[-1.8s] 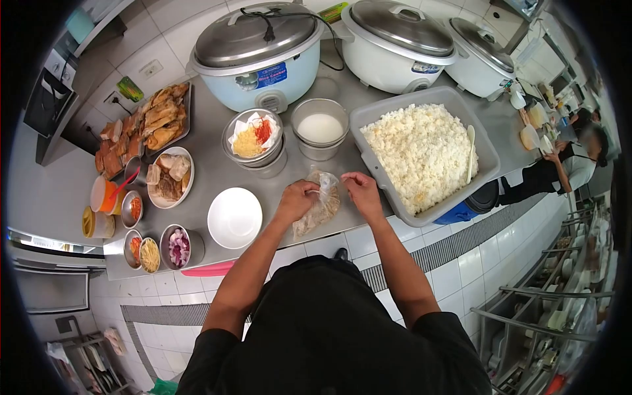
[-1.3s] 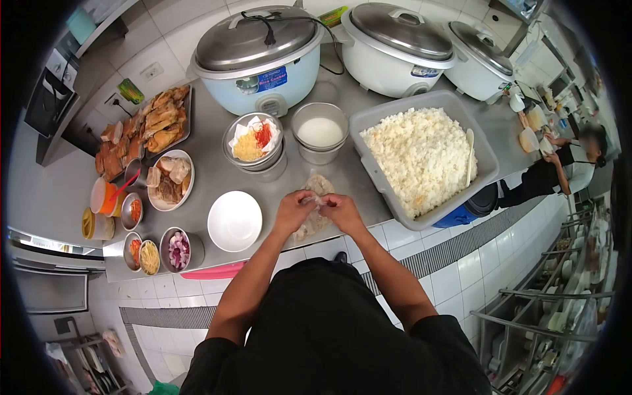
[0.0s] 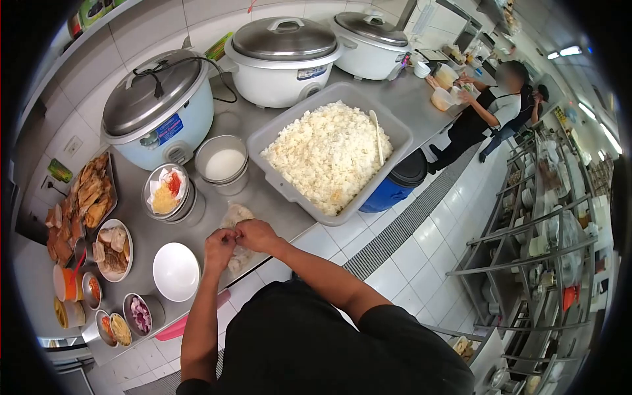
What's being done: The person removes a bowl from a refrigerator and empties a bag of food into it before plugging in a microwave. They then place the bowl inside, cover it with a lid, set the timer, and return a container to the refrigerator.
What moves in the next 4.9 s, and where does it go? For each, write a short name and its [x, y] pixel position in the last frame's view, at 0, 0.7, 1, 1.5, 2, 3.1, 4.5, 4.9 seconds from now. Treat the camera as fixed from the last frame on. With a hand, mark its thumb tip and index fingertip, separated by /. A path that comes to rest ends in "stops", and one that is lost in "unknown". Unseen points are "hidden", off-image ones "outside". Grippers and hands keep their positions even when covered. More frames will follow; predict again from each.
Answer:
clear plastic food bag: [238, 240] [243, 236] [243, 239] [243, 242] [237, 236] [228, 240] [222, 218] [227, 222]
pale chopped meat pieces: [240, 256] [247, 259] [247, 258] [249, 254] [242, 253] [232, 248] [225, 241] [237, 239]
left hand: [232, 238]/[232, 234] [241, 243]/[237, 240] [239, 243]/[237, 239] [244, 241]/[243, 233] [235, 238]/[233, 234] [218, 236]/[221, 228] [203, 216]/[204, 215] [209, 239]/[205, 236]
right hand: [239, 239]/[242, 235] [244, 235]/[246, 234] [244, 239]/[246, 235] [245, 238]/[247, 234] [243, 225]/[239, 226] [236, 225]/[235, 220] [232, 207]/[231, 197] [221, 220]/[221, 216]

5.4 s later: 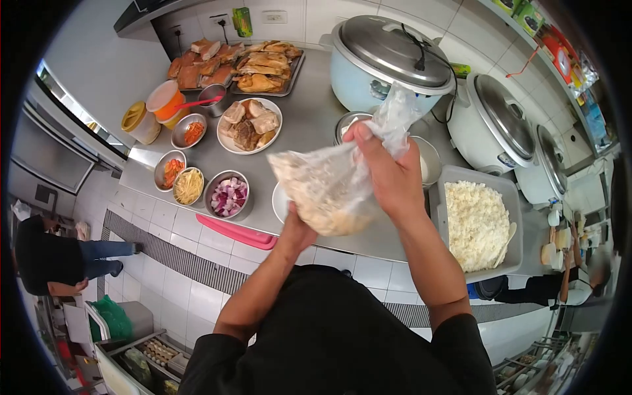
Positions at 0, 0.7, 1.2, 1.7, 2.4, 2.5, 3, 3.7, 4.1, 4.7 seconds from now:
clear plastic food bag: [336, 183] [315, 194] [310, 198] [296, 194] [304, 193] [305, 193] [305, 188] [298, 182] [278, 194] [287, 217]
pale chopped meat pieces: [324, 204] [305, 201] [304, 204] [295, 200] [306, 199] stops
left hand: [297, 201]/[318, 180] [310, 187]/[306, 174] [278, 198]/[277, 192] [297, 181]/[298, 182] [302, 177]/[299, 177] [303, 174]/[300, 175] [305, 159]/[303, 161] [286, 196]/[275, 168] [278, 211]/[277, 196] [285, 229]/[284, 218]
right hand: [356, 137]/[347, 144] [329, 173]/[333, 164] [337, 184]/[338, 183] [306, 181]/[307, 181] [315, 159]/[312, 159] [310, 170]/[312, 160] [307, 193]/[309, 181] [311, 173]/[307, 164] [335, 189]/[332, 175] [319, 196]/[314, 181]

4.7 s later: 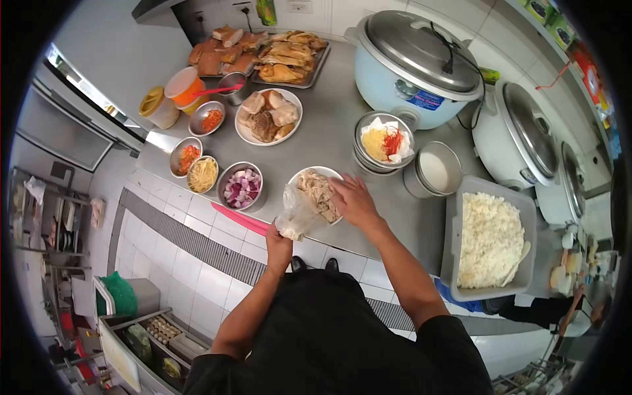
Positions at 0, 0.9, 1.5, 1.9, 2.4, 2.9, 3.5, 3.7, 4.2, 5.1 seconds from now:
clear plastic food bag: [298, 214] [134, 272] [66, 309] [69, 303] hidden hidden hidden hidden hidden hidden
white bowl: [316, 197] [316, 197] [316, 197] [316, 197] [316, 197] [316, 197] [318, 198] [322, 200] [316, 198] [216, 148]
pale chopped meat pieces: [318, 195] [318, 195] [318, 195] [318, 195] [318, 195] [318, 195] [319, 199] [322, 201] [323, 201] [274, 180]
left hand: [296, 226]/[295, 216] [136, 279]/[131, 273] [71, 314]/[65, 312] [70, 309]/[67, 310] [143, 277]/[147, 275] [183, 266]/[191, 262] [292, 211]/[295, 205] [295, 224]/[298, 222] [187, 60]/[198, 56] outside
right hand: [333, 197]/[329, 180] [236, 244]/[235, 241] [192, 263]/[195, 261] [203, 260]/[208, 261] [223, 258]/[222, 255] [278, 278]/[279, 274] [321, 227]/[329, 221] [316, 225]/[327, 221] [319, 223]/[326, 218] [229, 158]/[235, 156]

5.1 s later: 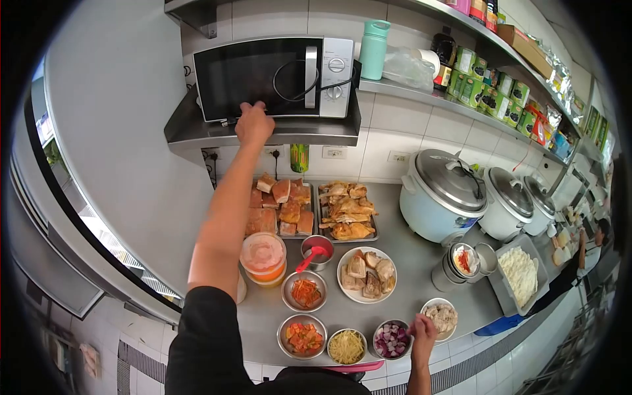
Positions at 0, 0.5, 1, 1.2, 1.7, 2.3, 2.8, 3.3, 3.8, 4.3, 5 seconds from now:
black microwave power cord: [294, 94] [310, 83] [337, 78] [312, 91] [306, 91] [297, 97] [300, 98] [327, 73] [336, 68] [339, 41] [364, 164]
left hand: [262, 112]/[259, 105] [287, 90]/[287, 84] [259, 100]/[259, 90] [276, 94]/[270, 83] [289, 93]/[288, 89] [246, 127]/[243, 120] [258, 118]/[256, 112] [282, 99]/[278, 88] [295, 80]/[291, 80] [292, 87]/[288, 85] [388, 217]/[396, 216]
right hand: [420, 319]/[416, 317] [331, 109]/[330, 118] [377, 54]/[374, 61] [381, 57]/[377, 66] [313, 96]/[313, 109] [308, 94]/[311, 106] [311, 82]/[316, 85] [341, 57]/[338, 61] [340, 62]/[339, 66] [369, 47]/[367, 54] [410, 239]/[410, 234]

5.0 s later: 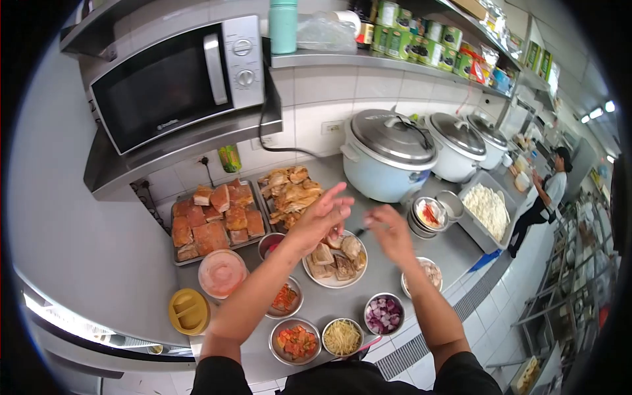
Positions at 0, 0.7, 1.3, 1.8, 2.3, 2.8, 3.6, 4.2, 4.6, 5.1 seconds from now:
black microwave power cord: [296, 150] [307, 216] [279, 183] [264, 174] [271, 162] [278, 149] stops
left hand: [340, 202]/[347, 198] [296, 221]/[296, 218] [232, 141]/[216, 128] [232, 142]/[213, 129] [231, 143]/[213, 130] [234, 154]/[210, 134] outside unknown
right hand: [371, 217]/[368, 212] [340, 168]/[335, 172] [293, 146]/[291, 150] [275, 145]/[273, 148] [268, 143]/[268, 147] [314, 140]/[311, 139] [269, 333]/[257, 332] unknown

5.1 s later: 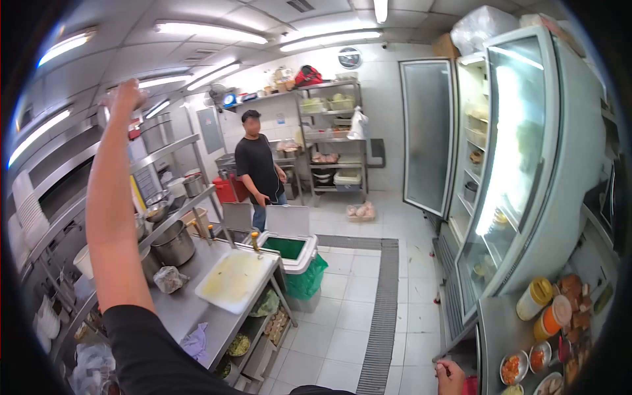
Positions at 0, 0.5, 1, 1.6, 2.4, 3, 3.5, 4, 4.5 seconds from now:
black microwave door: [607, 193] [607, 193] [607, 193] hidden [592, 180] stops
left hand: [144, 91]/[134, 86] [442, 236]/[445, 231] [580, 319]/[578, 324] unknown
right hand: [439, 367]/[440, 362] outside unknown

